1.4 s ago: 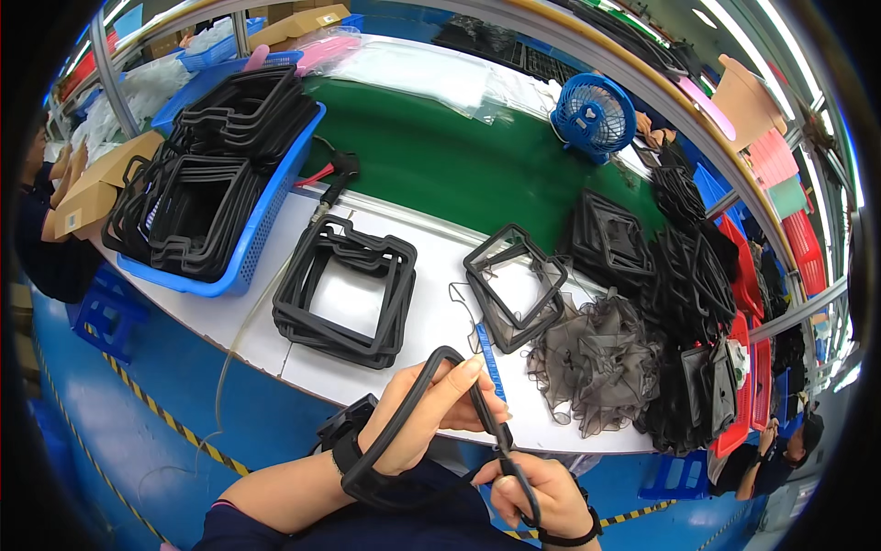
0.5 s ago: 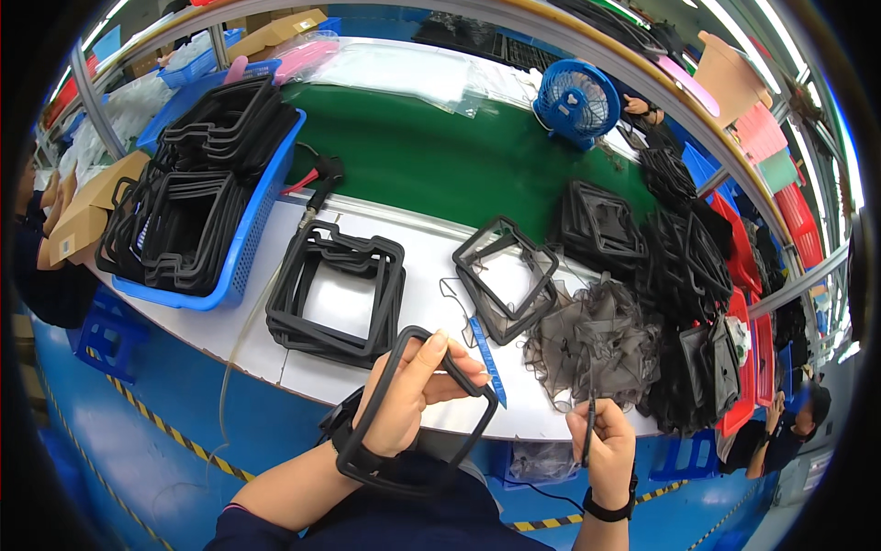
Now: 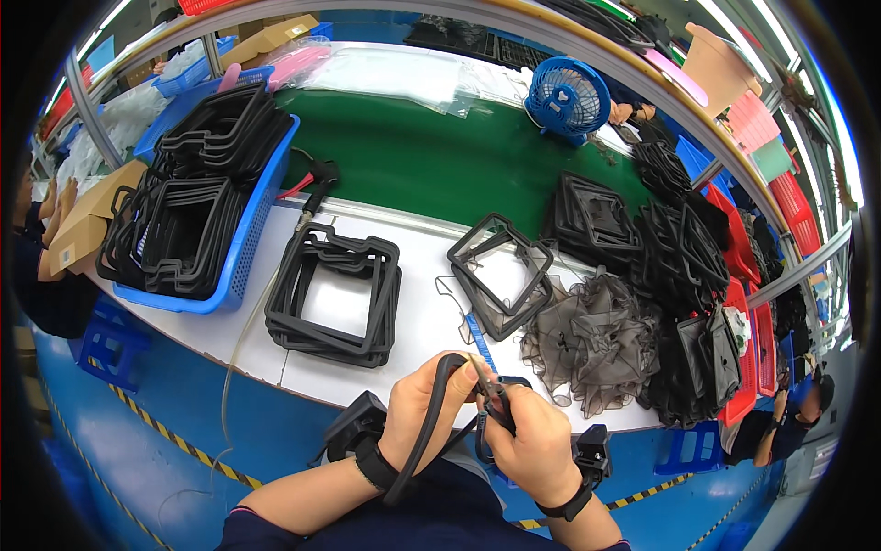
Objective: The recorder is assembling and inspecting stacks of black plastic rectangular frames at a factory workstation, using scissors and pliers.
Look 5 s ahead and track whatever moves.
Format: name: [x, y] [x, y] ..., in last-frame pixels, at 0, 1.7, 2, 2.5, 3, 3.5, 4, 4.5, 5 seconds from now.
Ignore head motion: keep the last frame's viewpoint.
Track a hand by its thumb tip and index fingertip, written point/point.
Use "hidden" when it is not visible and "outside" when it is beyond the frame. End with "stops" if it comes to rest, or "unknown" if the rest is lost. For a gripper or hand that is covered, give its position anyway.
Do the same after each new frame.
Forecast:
black plastic frame: [438, 427] [363, 405] [317, 299] [333, 285] stops
black plastic frame: [501, 266] [501, 266] [501, 266] [501, 266] [529, 251] [459, 388] [451, 400] [445, 389] [418, 401]
black-handled scissors: [493, 399] [535, 365] stops
gray mesh piece: hidden hidden hidden hidden [529, 254] [461, 385] [457, 382] [453, 378] [427, 376]
left hand: [475, 368]/[486, 370] [324, 392]/[361, 390] [236, 298]/[262, 282] [274, 324]/[263, 296] [436, 387]/[442, 371] [412, 373]/[424, 367] [432, 403]/[441, 387] [421, 400]/[411, 404] [387, 403]/[392, 411]
right hand: [484, 413]/[497, 393] [438, 402]/[419, 400] [393, 309]/[383, 311] [484, 308]/[489, 307] [540, 277]/[545, 268] [487, 440]/[486, 424] [482, 419]/[482, 395] [422, 433]/[421, 429] [418, 417]/[401, 418]

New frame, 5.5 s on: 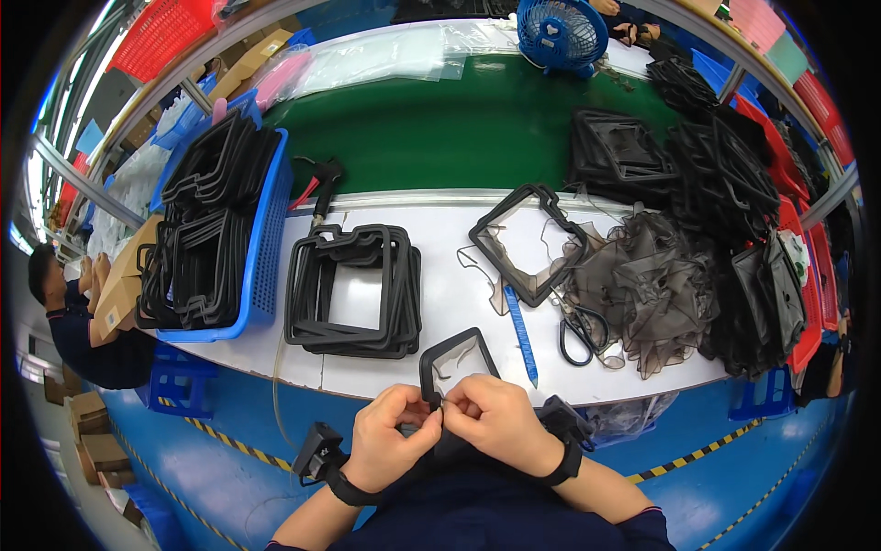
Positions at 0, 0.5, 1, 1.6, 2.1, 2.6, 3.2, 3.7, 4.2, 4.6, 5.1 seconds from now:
black plastic frame: [457, 379] [393, 395] [304, 388] [291, 329] [333, 274] [339, 282] stops
black plastic frame: [527, 242] [527, 242] [527, 242] [527, 242] [525, 234] [485, 315] [494, 384] [462, 463] [348, 382] [374, 369] [353, 338]
gray mesh piece: [460, 364] [583, 330] [677, 281] hidden hidden hidden hidden hidden hidden hidden hidden
gray mesh piece: [527, 245] [527, 245] [527, 245] [527, 245] [524, 231] [483, 315] [498, 408] [570, 324] [699, 281] hidden hidden
left hand: [435, 417]/[428, 405] [281, 393]/[324, 374] [189, 363]/[221, 329] [244, 262]/[249, 240] [313, 227]/[316, 227] [414, 300]/[441, 300] [464, 388]/[488, 375] [369, 498]/[365, 482] [251, 366]/[271, 342] [280, 313]/[324, 295] [277, 304]/[292, 276]
right hand: [447, 408]/[455, 403] [672, 301]/[662, 297] [679, 289]/[702, 258] [335, 439]/[335, 411] [501, 269]/[509, 261] [521, 377]/[524, 360] [492, 386]/[450, 370] [672, 265]/[671, 277] [709, 274]/[724, 269] [458, 384]/[438, 359] [439, 328]/[430, 327]

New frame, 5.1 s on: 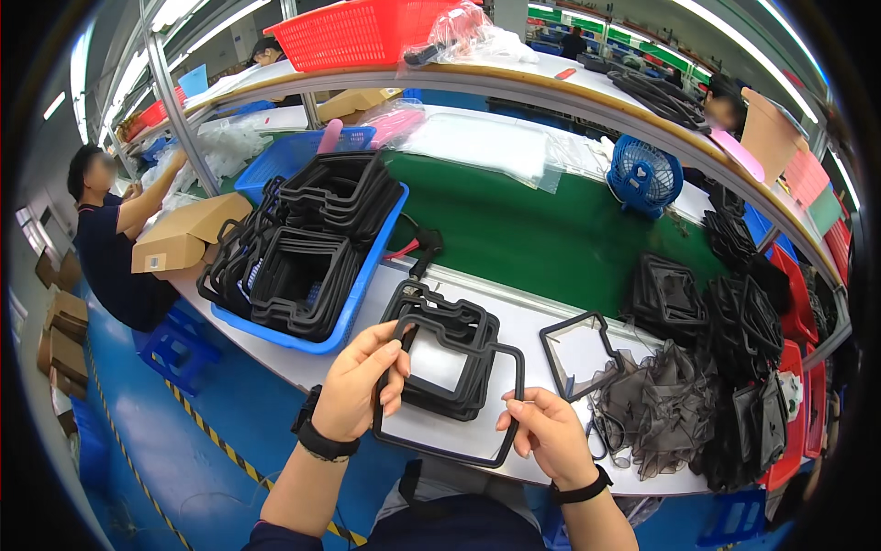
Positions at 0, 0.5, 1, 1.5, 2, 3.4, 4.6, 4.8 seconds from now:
black plastic frame: [447, 393] [435, 365] [439, 344] stops
black plastic frame: [580, 355] [580, 355] [579, 348] [569, 362] [526, 441] [553, 453] [532, 431] [526, 440]
gray mesh piece: [580, 355] [580, 355] [580, 344] [567, 361] [528, 434] [559, 445] [535, 431] [529, 439]
left hand: [394, 344]/[409, 325] [378, 300]/[391, 296] [427, 331]/[423, 302] [488, 384]/[508, 387] [480, 440]/[489, 430] [512, 478]/[511, 475] [490, 456]/[502, 413] [484, 459]/[491, 423]
right hand: [517, 403]/[506, 401] [505, 374]/[496, 375] [547, 364]/[559, 360] [573, 411]/[583, 402] [525, 453]/[515, 453] [531, 469]/[515, 472] [596, 426]/[597, 426] [560, 407]/[570, 409]

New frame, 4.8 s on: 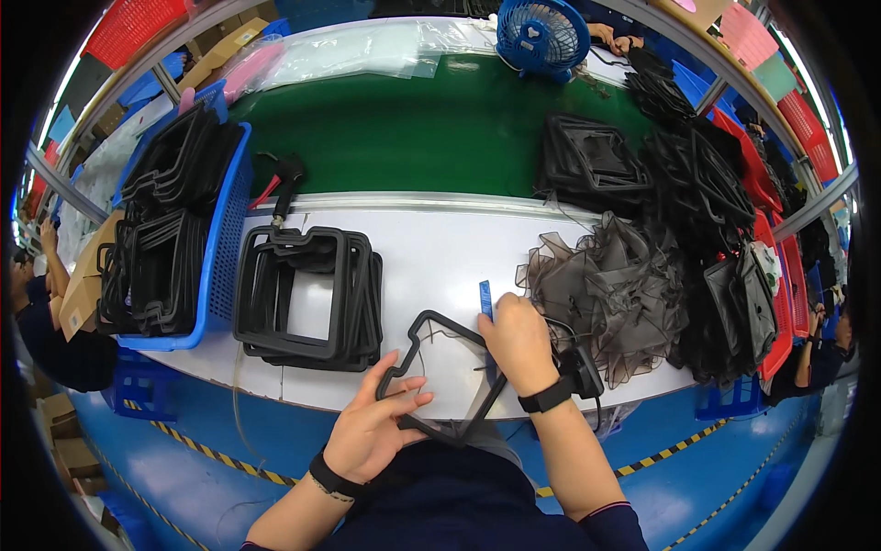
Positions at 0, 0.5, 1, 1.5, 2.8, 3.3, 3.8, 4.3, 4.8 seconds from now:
black plastic frame: [445, 377] [464, 353] [460, 356] [461, 353] [460, 353] [459, 355] [462, 356] [456, 365] [461, 358]
blue plastic pry tool: [487, 320] [552, 286] [564, 283] [616, 345] [505, 409] [504, 410] [573, 379] [653, 313] [528, 283]
gray mesh piece: [447, 375] [466, 353] [462, 356] [464, 352] [462, 350] [461, 352] [463, 356] [456, 365] [476, 357]
left hand: [404, 409]/[404, 360] [417, 389]/[410, 354] [409, 381]/[413, 360] [411, 386]/[418, 367] [424, 398]/[428, 374] [425, 402]/[427, 376] [415, 400]/[417, 387] [411, 393]/[410, 381] [456, 370]/[446, 334]
right hand: [489, 318]/[503, 317] [575, 281]/[576, 264] [566, 279]/[568, 280] [636, 332]/[610, 327] [462, 407]/[455, 396] [462, 409]/[454, 397] [571, 327]/[574, 305] [628, 282]/[630, 277] [517, 316]/[528, 311]

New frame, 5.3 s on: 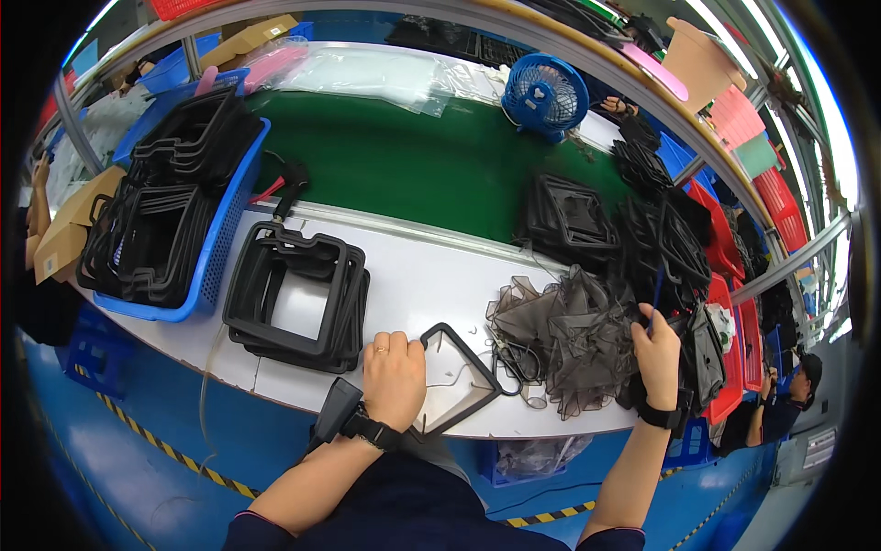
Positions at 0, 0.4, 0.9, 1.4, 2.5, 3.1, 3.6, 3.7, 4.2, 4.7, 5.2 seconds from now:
black plastic frame: [443, 379] [434, 378] [388, 398] [388, 412] [383, 405] [78, 357] [240, 361] [251, 374] [287, 275] stops
black-handled scissors: [511, 362] [511, 362] [511, 362] [511, 362] [511, 362] [511, 362] [511, 362] [511, 362] [511, 362] [498, 364] [457, 378]
blue plastic pry tool: [654, 303] [605, 329] [458, 421] [461, 420] [498, 430] [640, 347] [471, 280] [454, 258] stops
gray mesh piece: [449, 379] [443, 371] [397, 380] [398, 383] [434, 396] [602, 350] hidden hidden hidden hidden hidden
left hand: [413, 357]/[412, 349] [413, 400]/[432, 392] [370, 422]/[360, 410] [378, 434]/[376, 400] [349, 422]/[334, 405] [36, 307]/[48, 299] [159, 309]/[175, 308] [190, 301]/[205, 302] [263, 264]/[259, 239] [490, 399]/[488, 396] [420, 450]/[405, 439]
right hand: [637, 324]/[642, 312] [595, 309]/[549, 317] [416, 416]/[399, 405] [418, 415]/[396, 402] [498, 392]/[498, 374] [628, 334]/[623, 338] [455, 289]/[478, 282] [398, 332]/[418, 276] [509, 361]/[531, 328] [551, 350]/[576, 315] [577, 334]/[588, 304]

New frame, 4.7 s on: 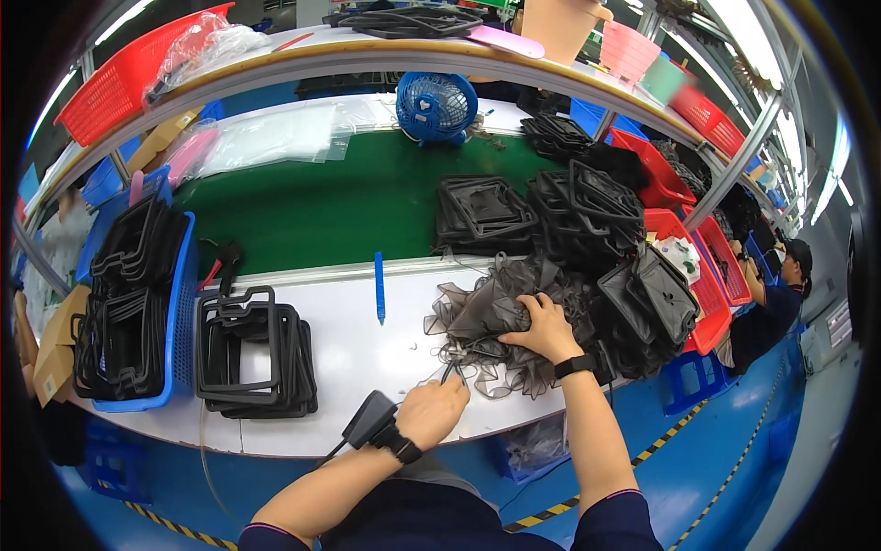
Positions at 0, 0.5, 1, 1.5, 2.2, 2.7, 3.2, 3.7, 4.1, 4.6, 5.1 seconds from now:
black-handled scissors: [452, 369] [396, 391] [372, 371] [370, 364] [392, 310] [417, 266] [430, 270] [463, 281] [488, 303] [501, 308] [494, 304]
bunch of gray mesh scraps: [507, 320] [517, 322] [494, 321] [520, 325] [510, 319] [507, 322] [510, 328] [604, 370] [659, 463] [556, 448] hidden
left hand: [455, 403]/[453, 401] [388, 465]/[369, 457] [376, 438]/[359, 436] [369, 435]/[357, 433] [400, 347]/[388, 359] [423, 299]/[414, 310] [423, 308]/[410, 320] [451, 314]/[436, 325] [475, 334]/[460, 341] [470, 355]/[471, 348] [481, 359]/[479, 350]
right hand: [506, 341]/[521, 300] [527, 317]/[529, 287] [504, 337]/[507, 295] [422, 390]/[425, 332] [484, 343]/[505, 287] [500, 341]/[503, 314] [495, 348]/[509, 315] [611, 386]/[622, 360] [671, 462]/[672, 446] [564, 427]/[566, 421] [545, 406]/[550, 406]

